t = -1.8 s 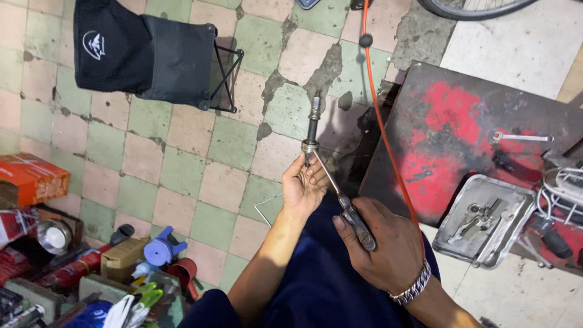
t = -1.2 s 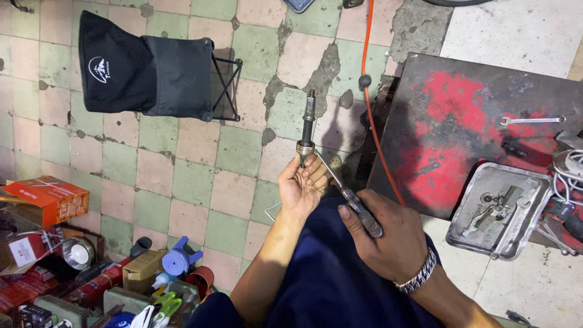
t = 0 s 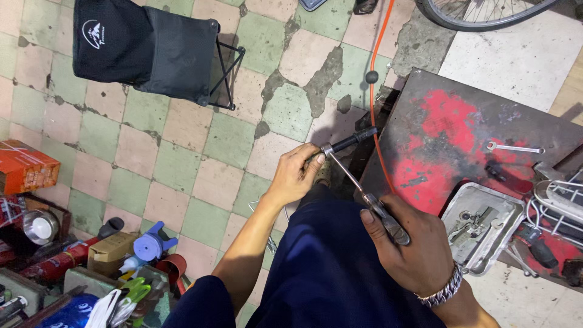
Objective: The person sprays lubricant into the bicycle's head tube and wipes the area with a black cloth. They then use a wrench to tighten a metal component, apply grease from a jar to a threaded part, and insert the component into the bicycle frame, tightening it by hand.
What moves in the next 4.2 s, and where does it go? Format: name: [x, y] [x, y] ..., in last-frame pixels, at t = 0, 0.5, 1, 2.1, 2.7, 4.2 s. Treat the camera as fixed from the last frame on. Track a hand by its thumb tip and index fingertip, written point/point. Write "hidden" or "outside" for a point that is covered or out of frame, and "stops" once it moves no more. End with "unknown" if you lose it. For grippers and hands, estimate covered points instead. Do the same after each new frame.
metal bottom bracket spindle with threaded cup: [339, 146] [340, 147] [332, 136] [318, 133] [323, 135] [428, 230]
air blow gun with orange hose: [379, 210] [379, 202] [384, 221] [374, 221] [388, 191] [424, 143]
left hand: [323, 157]/[319, 155] [322, 165]/[316, 160] [321, 154]/[325, 168] [309, 154]/[313, 170] [313, 155]/[314, 170] [421, 264]/[420, 253]
right hand: [363, 213]/[375, 211] [364, 206]/[373, 202] [373, 226]/[381, 211] [365, 222]/[373, 216] [389, 211]/[388, 193] [412, 251]/[405, 243]

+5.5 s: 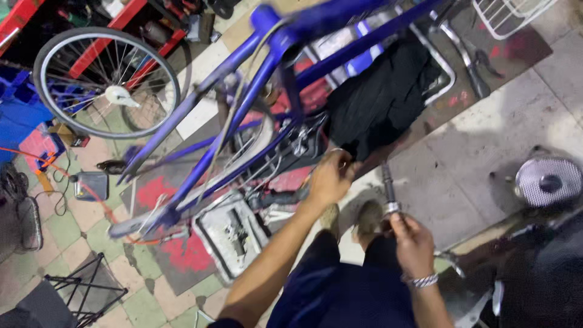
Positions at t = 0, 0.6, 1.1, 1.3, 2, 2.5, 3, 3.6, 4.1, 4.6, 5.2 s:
metal bottom bracket spindle with threaded cup: [390, 193] [382, 202] [415, 186] [425, 180] [402, 194] [414, 175] [411, 180] [392, 176] [393, 177] [398, 177] [394, 174]
jar of yellow grease: hidden hidden hidden [399, 195] [390, 267] [381, 231] [367, 243] [364, 244] [368, 242] [374, 242] [377, 238]
left hand: [353, 167]/[347, 158] [318, 107]/[305, 105] [334, 125]/[321, 116] [397, 222]/[387, 177] [392, 317]/[397, 284] outside/[359, 252] [385, 316]/[355, 261] [319, 284]/[340, 242] [335, 298]/[346, 263] [353, 301]/[355, 253] [358, 310]/[370, 255]
right hand: [394, 219]/[388, 220] [391, 215]/[386, 220] [420, 204]/[411, 206] [427, 200]/[415, 198] [408, 214]/[378, 215] [416, 197]/[396, 200] [413, 209]/[392, 210] [399, 202]/[380, 206] [403, 200]/[385, 204] [409, 200]/[387, 204] [406, 196]/[382, 201]

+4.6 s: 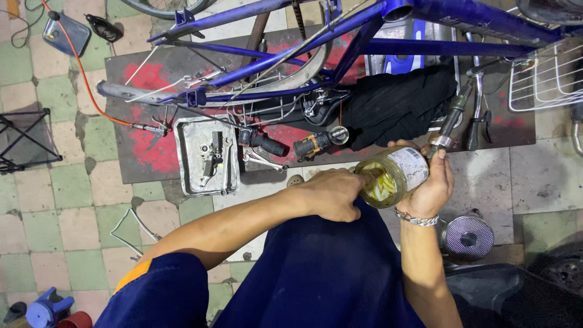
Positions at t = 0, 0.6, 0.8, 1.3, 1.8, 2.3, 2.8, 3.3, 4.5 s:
metal bottom bracket spindle with threaded cup: [448, 127] [442, 125] [442, 123] [433, 124] [422, 131] [362, 169] [333, 192] [341, 172] [335, 167]
jar of yellow grease: [392, 176] [393, 176] [390, 172] [376, 172] [376, 174] [273, 170] [291, 139] [293, 125] [293, 125]
left hand: [354, 212]/[371, 178] [366, 212]/[388, 182] [356, 208]/[367, 159] [365, 216]/[364, 211] [334, 196]/[328, 153] [289, 184]/[253, 156] [287, 151]/[288, 124] [279, 155]/[271, 134] [328, 198]/[349, 165]
right hand: [444, 150]/[424, 147] [440, 149]/[417, 145] [440, 148]/[415, 144] [428, 149]/[410, 142] [419, 151]/[395, 144] [362, 186]/[353, 190] [343, 208]/[335, 209] [356, 184]/[355, 188] [363, 174]/[363, 176]

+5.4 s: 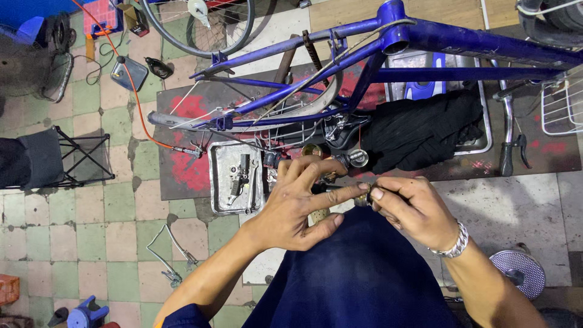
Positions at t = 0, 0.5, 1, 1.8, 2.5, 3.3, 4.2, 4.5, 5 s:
metal bottom bracket spindle with threaded cup: [351, 192] [347, 192] [345, 197] [342, 207] [355, 201] [343, 240] [357, 240] [370, 240] [356, 257]
left hand: [338, 222]/[362, 190] [333, 207]/[353, 174] [337, 202]/[361, 182] [326, 193]/[353, 194] [345, 242]/[369, 205] [316, 160]/[358, 200] [322, 243]/[361, 225] [339, 288]/[368, 225] [316, 184]/[363, 236]
right hand: [376, 190]/[375, 209] [375, 195]/[375, 201] [370, 205]/[372, 200] [372, 220]/[374, 202] [379, 202]/[375, 213] [384, 241]/[382, 223] [393, 238]/[388, 221] [391, 233]/[389, 213] [395, 247]/[397, 241]

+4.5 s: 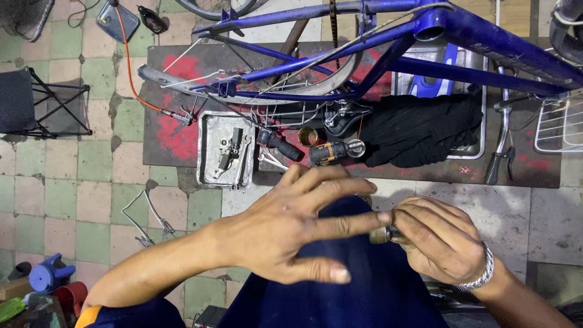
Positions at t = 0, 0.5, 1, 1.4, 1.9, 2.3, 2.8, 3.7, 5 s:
metal bottom bracket spindle with threaded cup: [372, 235] [357, 251] [356, 240] [356, 234] [357, 222] [355, 217] [361, 216] [375, 207] [452, 168]
left hand: [343, 284]/[380, 223] [332, 174]/[370, 232] [337, 204]/[376, 224] [332, 200]/[368, 209] [338, 225]/[376, 207] [338, 233]/[371, 205] [346, 258]/[377, 205] [345, 254]/[386, 226] [355, 221]/[390, 182]
right hand: [394, 230]/[396, 211] [398, 246]/[403, 240] [400, 239]/[403, 229] [395, 240]/[398, 222] [392, 227]/[398, 208] [384, 223]/[395, 201] [389, 220]/[396, 198] [399, 203]/[394, 223] [429, 197]/[427, 218]

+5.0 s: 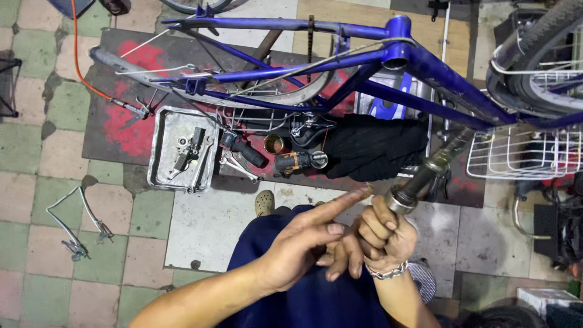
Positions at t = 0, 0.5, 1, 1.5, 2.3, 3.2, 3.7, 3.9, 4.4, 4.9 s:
metal bottom bracket spindle with threaded cup: [418, 182] [407, 185] [399, 149] [400, 93] [396, 82] stops
left hand: [335, 228]/[366, 191] [301, 206]/[327, 191] [311, 198]/[327, 189] [310, 161]/[326, 156] [287, 129]/[307, 131] [257, 142]/[277, 144] [266, 173]/[268, 157] [268, 180]/[270, 162] [247, 189]/[240, 173] [269, 173]/[264, 158]
right hand: [397, 207]/[394, 226] [415, 209]/[398, 220] [408, 175]/[391, 181] [402, 118]/[385, 130] [393, 97]/[388, 107] [376, 124]/[393, 121] [283, 214]/[288, 210] [275, 227]/[281, 227] [341, 205]/[335, 205] [303, 228]/[307, 225]

